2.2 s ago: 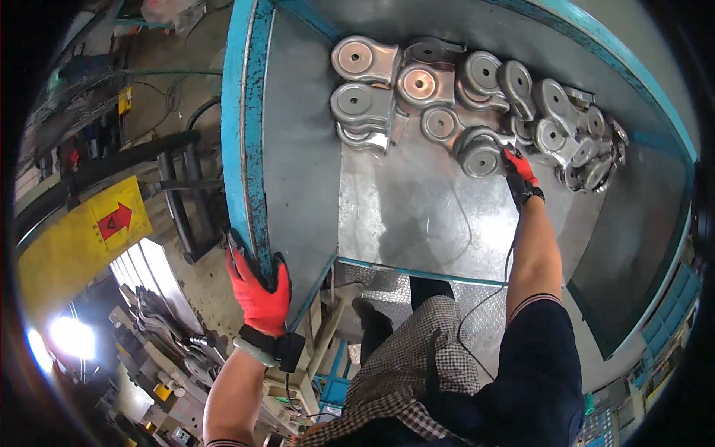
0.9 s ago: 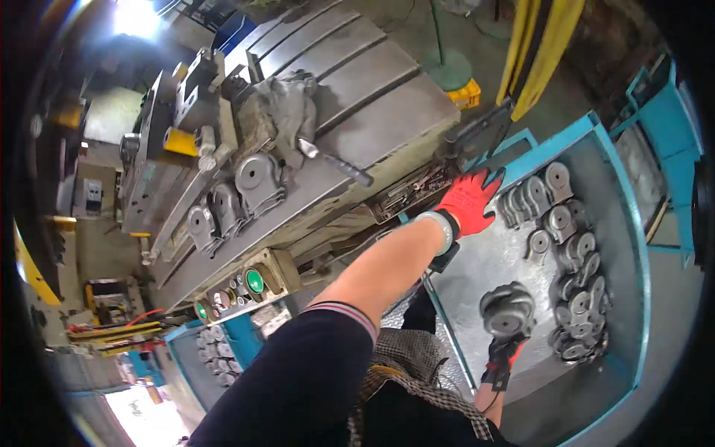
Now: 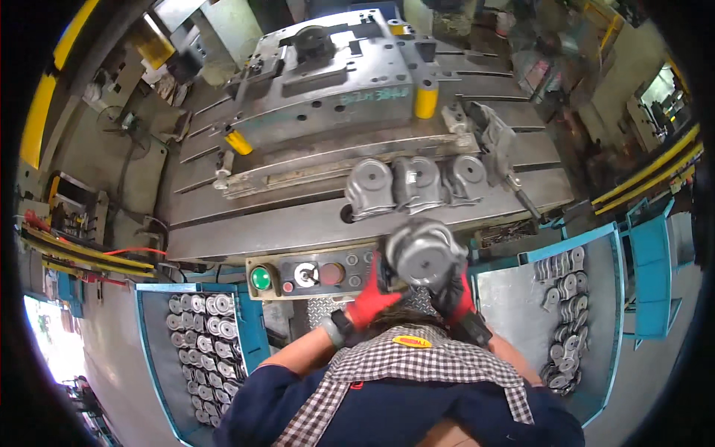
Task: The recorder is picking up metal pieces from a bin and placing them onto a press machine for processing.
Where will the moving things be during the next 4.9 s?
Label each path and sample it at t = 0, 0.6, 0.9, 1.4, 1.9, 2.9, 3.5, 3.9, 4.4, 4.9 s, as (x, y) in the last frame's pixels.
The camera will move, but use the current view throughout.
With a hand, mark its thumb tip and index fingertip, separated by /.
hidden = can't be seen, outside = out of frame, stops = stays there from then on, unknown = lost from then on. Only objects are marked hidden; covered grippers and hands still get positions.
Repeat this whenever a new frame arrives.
stack of stamped metal brackets: (423, 254) (316, 216) (332, 194) (327, 195) (327, 195) (327, 195) (327, 195) hidden hidden hidden
stamped metal bracket: hidden hidden hidden hidden hidden (309, 195) (309, 195) (317, 186) (347, 153) (365, 30)
left hand: (407, 292)/(380, 248) (300, 212)/(297, 196) (325, 189)/(310, 171) (325, 209)/(305, 194) (312, 233)/(306, 219) (284, 237)/(276, 223) (271, 246)/(258, 226) (268, 255)/(254, 231) stops
right hand: (440, 279)/(444, 258) (328, 256)/(327, 232) (345, 249)/(343, 228) (458, 254)/(432, 258) (465, 222)/(475, 205) (333, 227)/(327, 202) (344, 224)/(339, 202) (331, 193)/(336, 182) (397, 157)/(385, 158) (376, 6)/(374, 12)

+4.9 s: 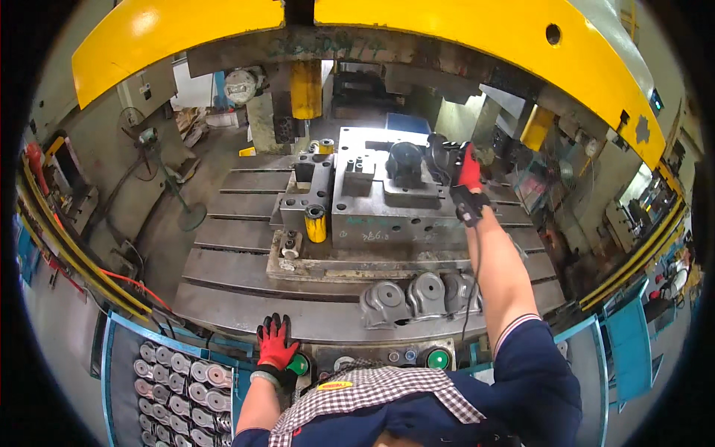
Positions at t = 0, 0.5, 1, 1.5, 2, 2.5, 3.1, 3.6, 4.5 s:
stamped metal bracket: (444, 159) (403, 154) (398, 155) (395, 156) (406, 154) (403, 159) stops
left hand: (299, 345)/(284, 321) (299, 349)/(283, 322) (300, 347)/(283, 321) (298, 347)/(282, 324) (300, 348)/(284, 323) (294, 347)/(277, 322) (284, 381)/(276, 362) (289, 371)/(263, 360) (290, 371)/(262, 361)
right hand: (464, 144)/(456, 145) (394, 164)/(400, 156) (384, 180)/(395, 160) (364, 181)/(376, 167) (389, 167)/(395, 162) (422, 196)/(421, 180) (448, 357)/(464, 353) (434, 359)/(460, 346) (434, 358)/(460, 346)

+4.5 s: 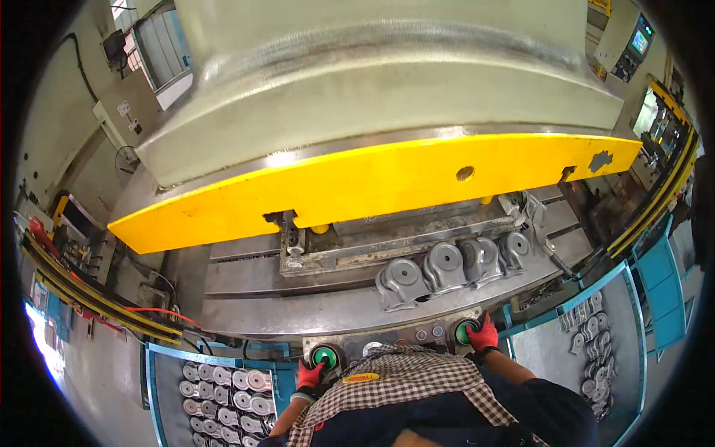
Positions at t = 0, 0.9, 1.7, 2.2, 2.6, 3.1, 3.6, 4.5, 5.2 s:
stamped metal bracket: (393, 130) (393, 130) (385, 128) (390, 126) (386, 128) (399, 109) (353, 304) (344, 303) (345, 303)
stamped metal bracket: (403, 280) (403, 280) (403, 280) (403, 280) (403, 280) (403, 280) (403, 280) (425, 264) (423, 125)
left hand: (325, 364)/(297, 358) (361, 181)/(368, 163) (387, 129)/(361, 108) (417, 139)/(390, 115) (409, 141)/(386, 117) (416, 129)/(400, 113) (360, 328)/(347, 293) (359, 317)/(348, 301) (361, 322)/(354, 301)
right hand: (465, 328)/(490, 312) (476, 320)/(485, 312) (471, 325)/(482, 317) (471, 324)/(485, 316) (470, 325)/(484, 316) (474, 322)/(484, 315) (424, 320)/(422, 294) (438, 265)/(438, 254) (423, 115)/(426, 107)

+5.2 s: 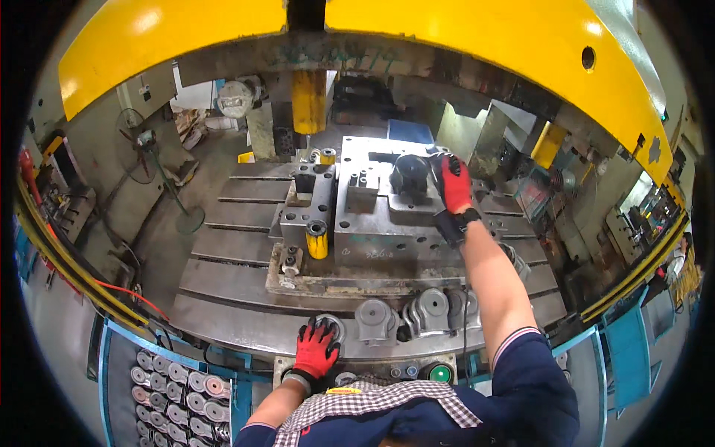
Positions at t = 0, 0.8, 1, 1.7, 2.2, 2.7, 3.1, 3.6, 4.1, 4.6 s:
stamped metal bracket: (440, 174) (412, 169) (410, 169) (412, 174) (412, 174) (412, 174) (412, 174) (412, 174) (412, 174) hidden
left hand: (339, 351)/(335, 330) (337, 352)/(332, 331) (336, 352)/(331, 331) (258, 365)/(248, 352) (289, 365)/(279, 351) (284, 381)/(267, 362) stops
right hand: (443, 165)/(447, 158) (396, 193)/(399, 177) (390, 194)/(396, 180) (478, 359)/(485, 347) (437, 365)/(451, 362) (443, 381)/(452, 375) (434, 375)/(457, 360) stops

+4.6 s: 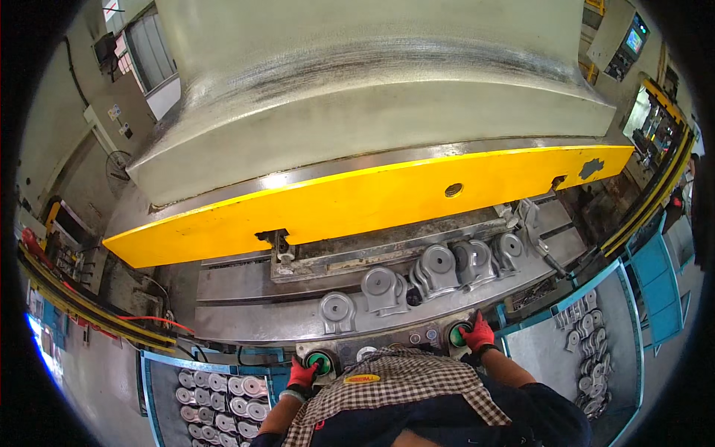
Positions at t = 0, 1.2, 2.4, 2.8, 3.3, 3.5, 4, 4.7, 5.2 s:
stamped metal bracket: hidden (382, 129) (333, 305) (335, 305) (334, 311) stops
stamped metal bracket: (382, 288) (382, 288) (382, 288) (380, 283) (383, 282) (382, 281) (424, 213) (377, 128) (384, 133)
left hand: (318, 365)/(291, 353) (401, 139)/(365, 118) (348, 319)/(324, 295) (354, 320)/(332, 299) (320, 313)/(306, 300) (311, 323)/(301, 308) (316, 330)/(309, 314) stops
right hand: (456, 331)/(482, 310) (463, 325)/(475, 315) (405, 328)/(399, 305) (373, 323)/(369, 300) (369, 312)/(371, 299) (378, 300)/(380, 289) (470, 206)/(444, 211) (370, 128)/(375, 122) (386, 173)/(383, 156)

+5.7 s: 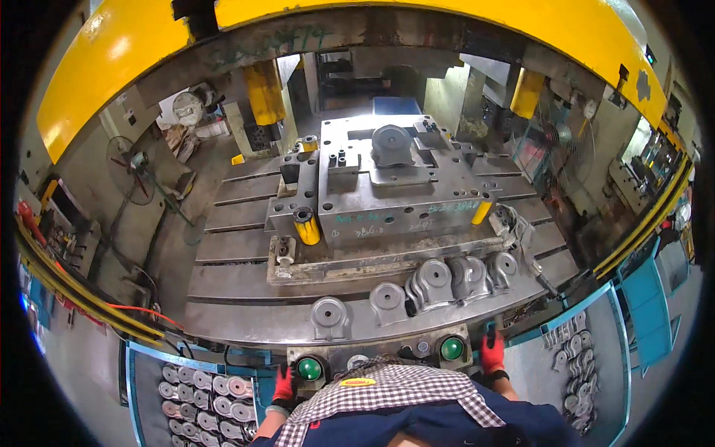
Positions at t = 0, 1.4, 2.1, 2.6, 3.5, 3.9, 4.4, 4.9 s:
stamped metal bracket: (392, 146) (392, 146) (392, 146) (392, 146) (382, 130) (323, 290) (328, 311) (321, 313)
stamped metal bracket: (388, 303) (388, 303) (388, 303) (388, 303) (388, 303) (386, 301) (401, 285) (422, 145)
left hand: (288, 374)/(271, 360) (310, 378)/(280, 365) (288, 374)/(276, 362) (335, 192)/(329, 176) (381, 145)/(368, 120) (335, 314)/(308, 278) (345, 328)/(326, 301) (337, 329)/(315, 308)
right hand: (480, 337)/(493, 326) (443, 351)/(469, 330) (458, 337)/(469, 322) (382, 343)/(374, 320) (374, 342)/(369, 324) (383, 329)/(381, 318) (427, 282)/(419, 278) (435, 137)/(430, 135)

